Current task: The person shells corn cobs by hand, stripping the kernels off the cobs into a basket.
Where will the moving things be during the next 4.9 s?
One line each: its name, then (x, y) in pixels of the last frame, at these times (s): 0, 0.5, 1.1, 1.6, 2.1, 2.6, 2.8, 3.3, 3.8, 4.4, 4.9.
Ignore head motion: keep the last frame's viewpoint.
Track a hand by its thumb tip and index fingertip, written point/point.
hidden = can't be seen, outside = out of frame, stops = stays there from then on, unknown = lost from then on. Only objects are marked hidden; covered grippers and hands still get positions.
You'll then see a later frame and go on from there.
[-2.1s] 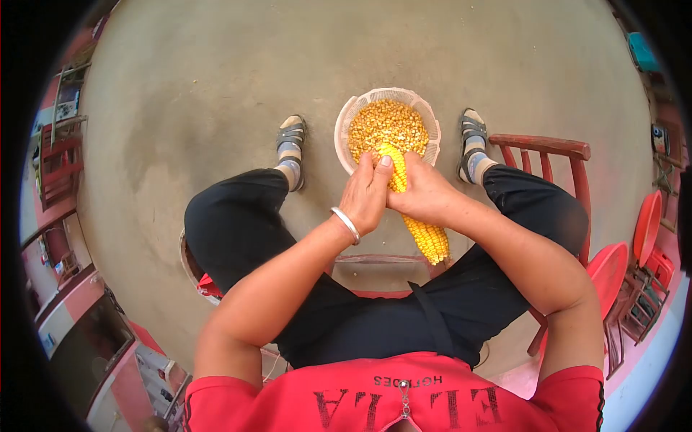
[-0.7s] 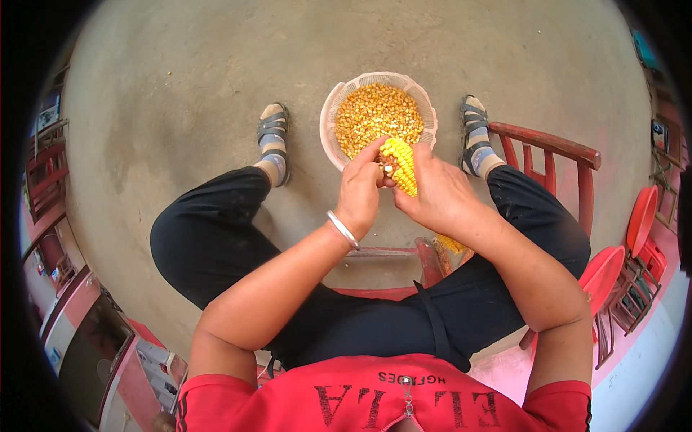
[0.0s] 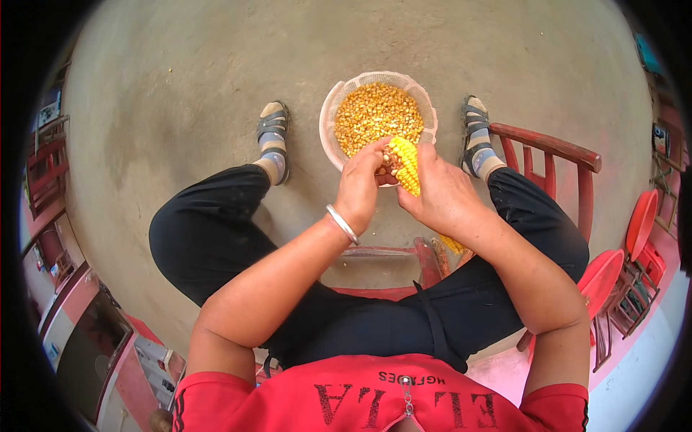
yellow corn cob: (423, 195) (426, 198) (398, 110) (463, 123) (460, 133) (450, 135) (452, 136) (456, 138) (467, 134) (468, 133) (471, 129)
left hand: (380, 151)/(391, 138) (384, 145)/(388, 133) (359, 129)/(366, 125) (427, 152)/(443, 162) (448, 183)/(453, 183) (454, 184)/(453, 159) (455, 188)/(456, 160) (438, 180)/(455, 152) (463, 188)/(463, 153) (458, 177)/(462, 158) (449, 170)/(463, 152)
right hand: (408, 190)/(426, 163) (403, 192)/(422, 165) (450, 111)/(466, 125) (489, 49)/(467, 61) (457, 46)/(440, 69) (438, 58)/(435, 71) (440, 60)/(436, 71) (446, 59)/(441, 76) (465, 53)/(450, 71) (473, 53)/(456, 73) (485, 52)/(461, 68)

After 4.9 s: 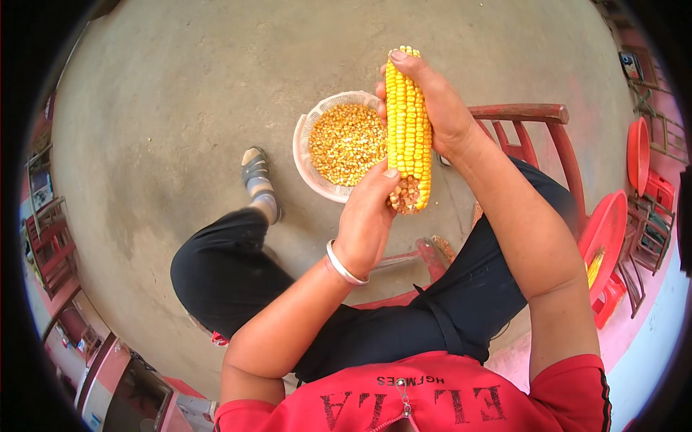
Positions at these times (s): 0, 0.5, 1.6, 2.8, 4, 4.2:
yellow corn cob: (408, 130) (410, 129) (404, 137) (404, 139) (394, 149) (392, 148)
left hand: (397, 175)/(412, 152) (412, 181)/(419, 159) (406, 185)/(410, 159) (408, 183)/(412, 161) (400, 188)/(405, 157) (397, 189)/(403, 156)
right hand: (396, 54)/(385, 76) (401, 51)/(386, 71) (377, 69)/(375, 85) (373, 72)/(372, 88) (362, 89)/(366, 99) (360, 88)/(368, 99)

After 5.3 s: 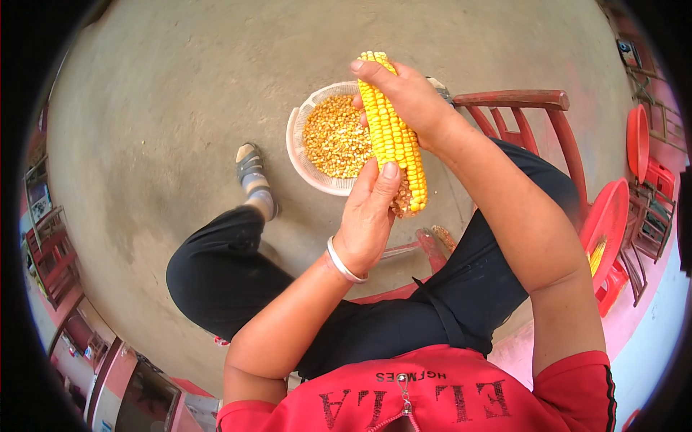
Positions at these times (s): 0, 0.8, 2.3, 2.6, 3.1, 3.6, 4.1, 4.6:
yellow corn cob: (391, 134) (394, 130) (391, 134) (390, 133) (387, 134) (383, 140) (392, 131) (381, 113)
left hand: (392, 162)/(402, 142) (391, 160)/(403, 141) (395, 164)/(403, 146) (398, 172)/(405, 146) (382, 163)/(395, 142) (388, 185)/(395, 149) (394, 164)/(399, 147) (337, 143)/(344, 131)
right hand: (352, 65)/(356, 79) (360, 57)/(361, 78) (352, 66)/(356, 80) (354, 64)/(357, 80) (352, 66)/(353, 80) (339, 84)/(347, 91) (354, 70)/(360, 83) (344, 80)/(373, 59)

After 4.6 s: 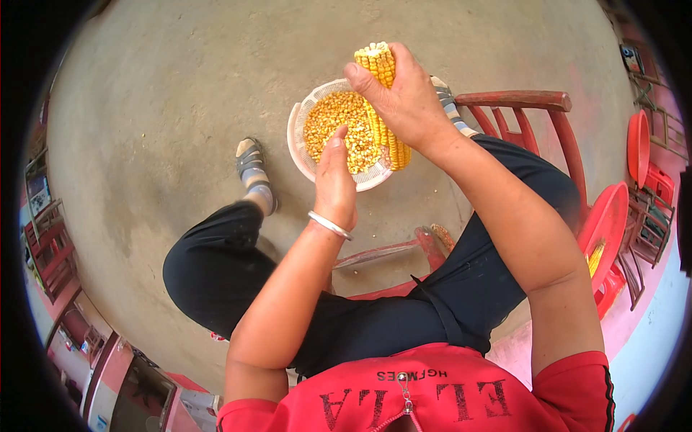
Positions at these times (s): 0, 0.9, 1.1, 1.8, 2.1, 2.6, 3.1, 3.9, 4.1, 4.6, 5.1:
yellow corn cob: (384, 108) (397, 112) (386, 116) (388, 122) (388, 124) (387, 122) (383, 127) (385, 122) (381, 117) (376, 101) (379, 100)
left hand: (339, 137)/(346, 126) (394, 161)/(403, 136) (409, 172)/(402, 141) (384, 149)/(402, 146) (375, 147)/(400, 141) (388, 157)/(401, 141) (393, 153)/(394, 141) (371, 148)/(385, 126) (385, 143)/(380, 127) (352, 133)/(365, 124) (368, 146)/(369, 132)
right hand: (348, 74)/(378, 55) (385, 32)/(374, 53) (372, 40)/(363, 62) (370, 46)/(363, 67) (366, 50)/(360, 68) (365, 49)/(361, 67) (358, 57)/(359, 71) (359, 54)/(361, 66) (356, 55)/(367, 59) (346, 56)/(366, 54) (356, 44)/(366, 45)

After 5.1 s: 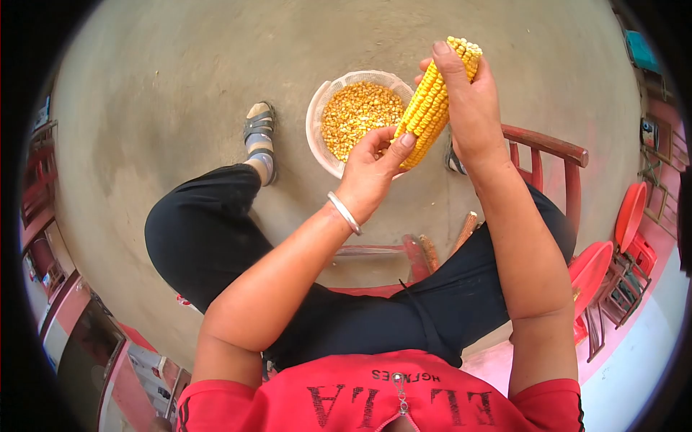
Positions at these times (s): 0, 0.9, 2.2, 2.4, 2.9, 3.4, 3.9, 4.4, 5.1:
yellow corn cob: (432, 105) (434, 108) (428, 118) (428, 119) (421, 123) (426, 122) (419, 123) stops
left hand: (405, 144)/(405, 131) (390, 140)/(411, 138) (405, 129)/(424, 133) (406, 133)/(423, 135) (405, 150)/(414, 136) (417, 143)/(422, 138) (423, 146)/(422, 138) (425, 151)/(425, 136) (422, 153)/(421, 138)
right hand: (439, 47)/(439, 50) (464, 43)/(448, 52) (441, 49)/(430, 61) (442, 49)/(430, 61) (427, 53)/(417, 65) (435, 51)/(424, 62) (423, 54)/(415, 63) (424, 55)/(414, 68) (417, 57)/(411, 67)

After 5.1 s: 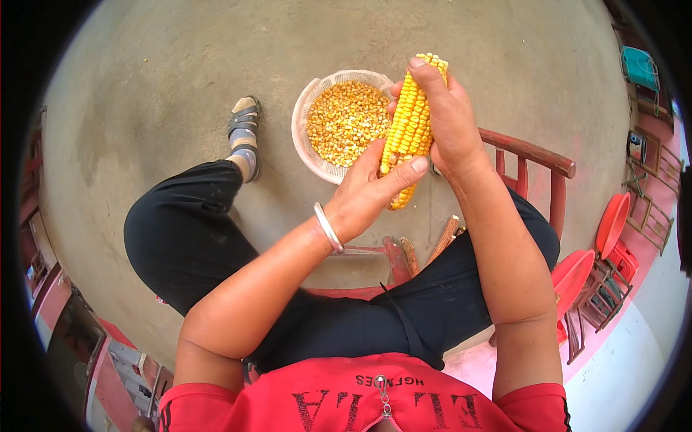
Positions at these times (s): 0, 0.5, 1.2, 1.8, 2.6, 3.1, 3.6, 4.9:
left hand: (413, 159)/(412, 143) (411, 157)/(414, 143) (401, 146)/(412, 141) (388, 141)/(409, 138) (395, 156)/(411, 142) (402, 150)/(415, 144) (400, 155)/(412, 143) (382, 146)/(391, 146)
right hand: (416, 61)/(408, 71) (420, 59)/(410, 73) (418, 60)/(410, 73) (416, 61)/(407, 74) (399, 72)/(395, 82) (402, 66)/(396, 77) (408, 65)/(402, 76) (412, 72)/(413, 76)

